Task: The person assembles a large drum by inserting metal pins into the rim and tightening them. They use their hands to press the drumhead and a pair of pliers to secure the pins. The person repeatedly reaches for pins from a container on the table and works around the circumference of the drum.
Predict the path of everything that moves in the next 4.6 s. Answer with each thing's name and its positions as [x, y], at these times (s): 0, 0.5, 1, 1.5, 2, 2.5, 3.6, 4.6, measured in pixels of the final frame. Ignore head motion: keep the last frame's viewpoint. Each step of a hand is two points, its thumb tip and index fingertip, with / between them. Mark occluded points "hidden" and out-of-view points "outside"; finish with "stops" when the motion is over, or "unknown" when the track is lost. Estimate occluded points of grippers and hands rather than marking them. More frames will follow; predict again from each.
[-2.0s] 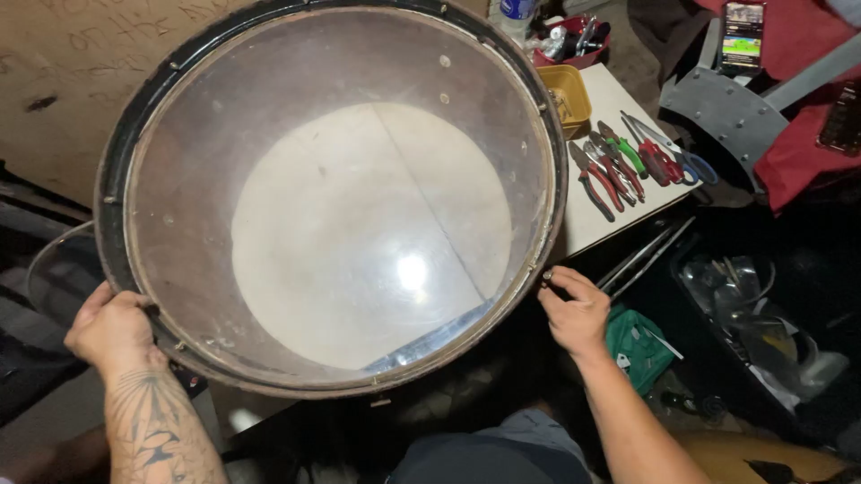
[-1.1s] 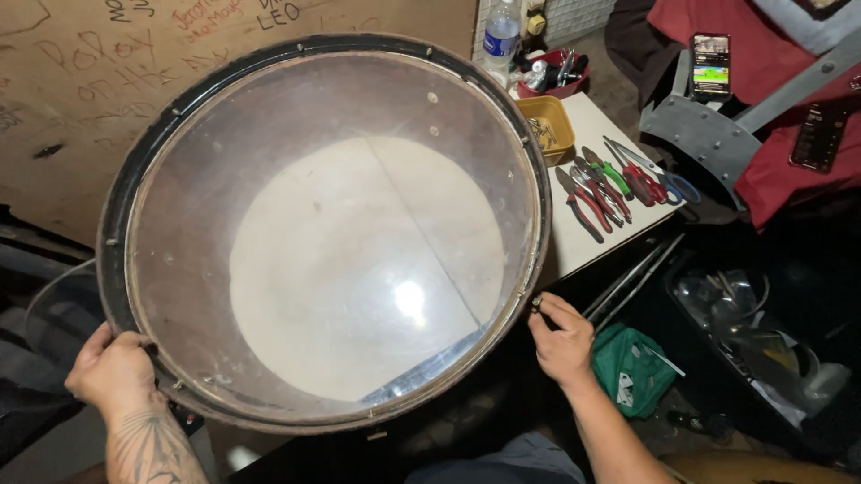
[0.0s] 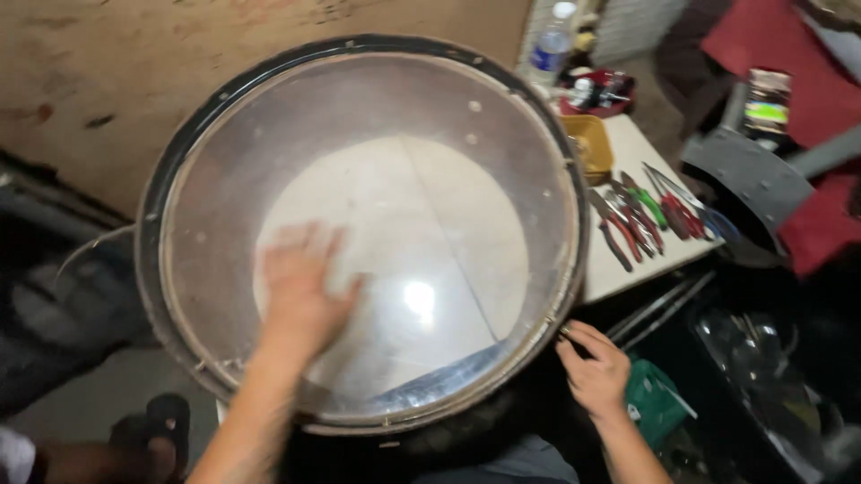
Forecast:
large drum with clear head and black rim: [362, 235] [375, 234] [362, 227] [353, 228] [349, 226] [345, 228] stops
left hand: [361, 281]/[341, 231] [436, 266]/[416, 220] [431, 276]/[416, 232] stops
right hand: [563, 339]/[567, 331] [559, 343]/[564, 338] [558, 344]/[557, 333] [556, 343]/[594, 318] [549, 343]/[579, 309] [548, 345]/[584, 305] [553, 341]/[581, 314] [554, 345]/[590, 311]

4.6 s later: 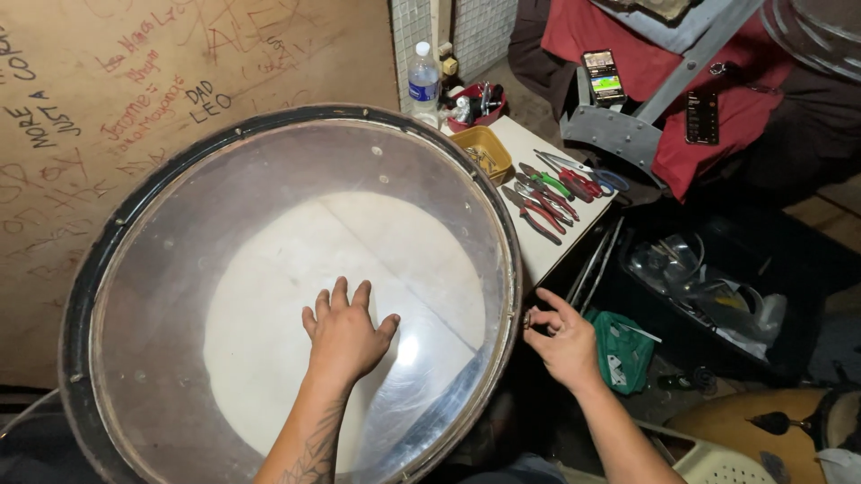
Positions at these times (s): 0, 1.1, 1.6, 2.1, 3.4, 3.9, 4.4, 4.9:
left hand: [393, 321]/[363, 287] [392, 321]/[363, 287] [392, 320]/[363, 287] [395, 317]/[365, 285] [79, 371]/[70, 392] [75, 378]/[59, 384] [76, 386]/[70, 383] [86, 408]/[118, 407]
right hand: [523, 333]/[540, 290] [523, 333]/[530, 296] [526, 331]/[537, 296] [526, 328]/[535, 310] [513, 330]/[514, 318] [518, 331]/[516, 319] [522, 327]/[520, 321] [531, 326]/[532, 307]

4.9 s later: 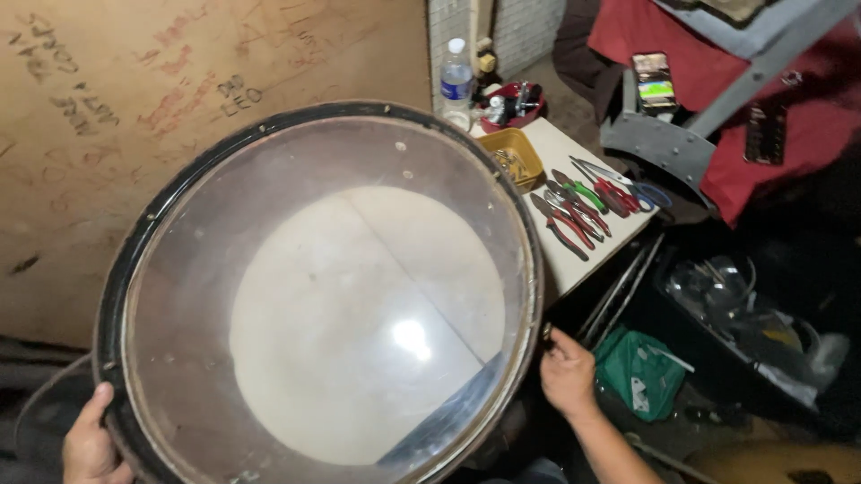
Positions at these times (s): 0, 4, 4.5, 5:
metal tension pin: [548, 332] [444, 137] stops
metal tension pin: hidden hidden [495, 144] [543, 201]
right hand: [545, 349]/[549, 329] [476, 157]/[478, 159] [497, 139]/[502, 141] [545, 197]/[529, 189]

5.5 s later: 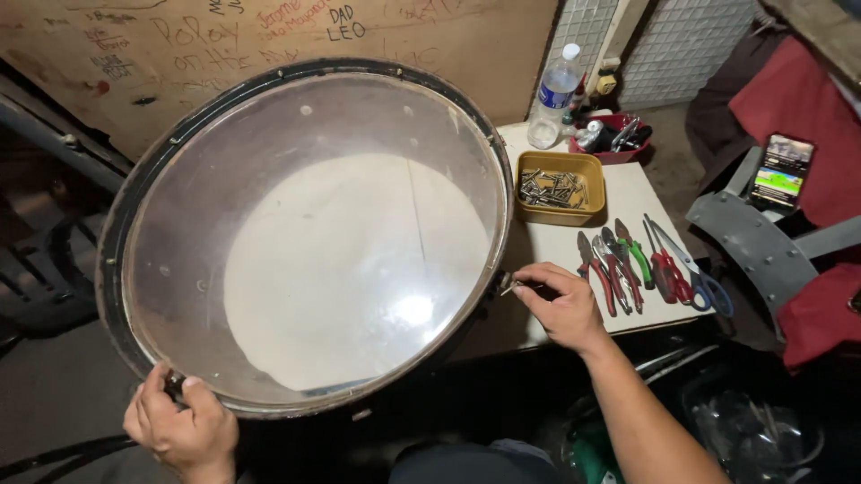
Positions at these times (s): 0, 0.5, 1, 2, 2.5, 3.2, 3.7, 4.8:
metal tension pin: [517, 282] [507, 283] [506, 281] [503, 286] [502, 287] [502, 285] [501, 286] [538, 279]
left hand: [185, 384]/[160, 366] [191, 385]/[138, 380] [204, 387]/[155, 387] [197, 392]/[166, 377] [196, 388]/[164, 377] [396, 400]/[363, 375] [399, 381]/[381, 386] [396, 382]/[377, 394]
right hand: [518, 288]/[515, 277] [512, 285]/[508, 273] [516, 302]/[513, 276] [502, 304]/[507, 272] [501, 303]/[506, 273] [502, 302]/[508, 272] [501, 303]/[505, 273] [535, 281]/[525, 268]

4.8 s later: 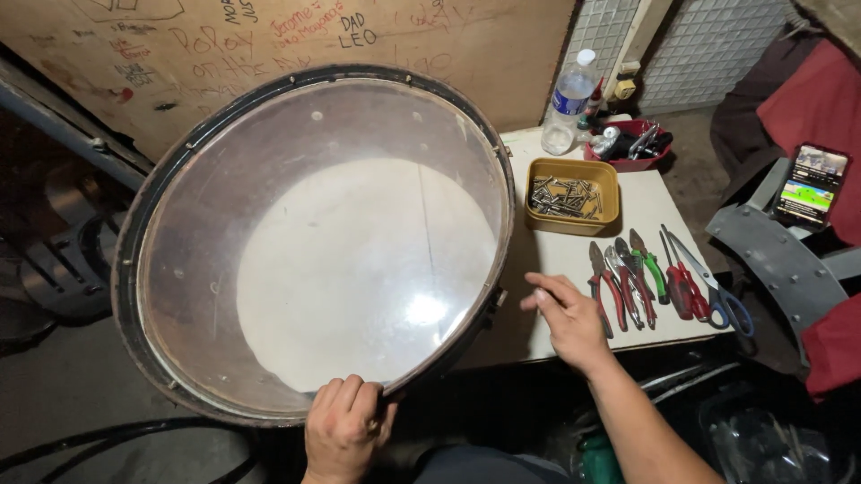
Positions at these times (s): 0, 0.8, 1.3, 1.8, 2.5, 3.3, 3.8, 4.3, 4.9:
large drum with clear head and black rim: [313, 246] [307, 249] [299, 252] stops
metal tension pin: [541, 292] [521, 301] [517, 303] [516, 299] [518, 305] [506, 294] stops
right hand: [537, 294]/[528, 280] [506, 297]/[504, 286] [507, 300]/[497, 292] [504, 298]/[498, 290] [506, 298]/[497, 287] [503, 307]/[507, 294] [505, 306]/[511, 295] [510, 302]/[503, 282] [503, 318]/[507, 282]

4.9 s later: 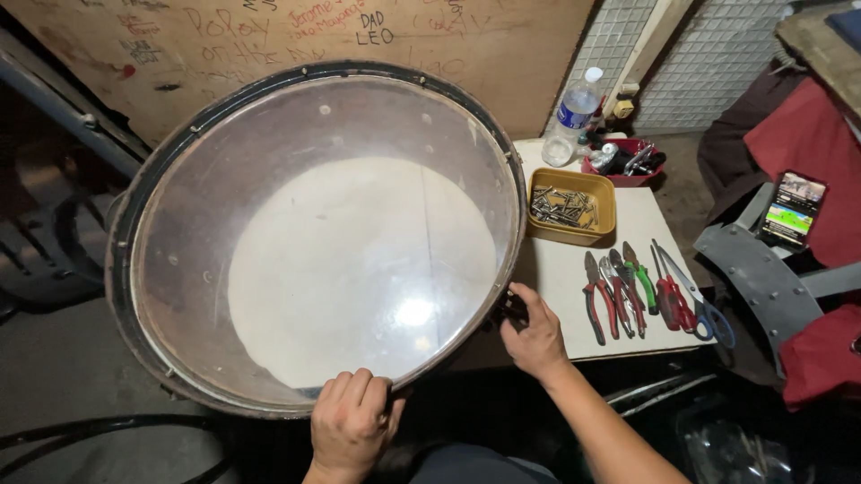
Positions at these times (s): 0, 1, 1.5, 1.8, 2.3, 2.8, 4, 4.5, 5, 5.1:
large drum with clear head and black rim: [316, 241] [319, 243] [315, 244] [316, 244] [313, 246] [312, 246] [411, 193] [410, 197] [370, 220] [361, 230]
metal tension pin: [509, 297] [509, 299] [509, 295] [511, 292] [510, 291] [506, 297] [482, 320] [484, 318] [515, 293] [513, 296]
left hand: [403, 391]/[377, 405] [407, 393]/[384, 393] [408, 398]/[383, 398] [403, 391]/[380, 402] [406, 395]/[379, 404] [406, 397]/[380, 403] [512, 294]/[500, 309] [511, 297]/[498, 315] [374, 298]/[354, 284] [259, 291]/[236, 282]
right hand: [508, 320]/[514, 285] [513, 315]/[512, 287] [507, 300]/[509, 289] [509, 296]/[510, 287] [509, 296]/[510, 285] [504, 298]/[511, 291] [493, 330]/[507, 325] [494, 330]/[519, 322] [517, 305]/[517, 285] [512, 309]/[514, 289]

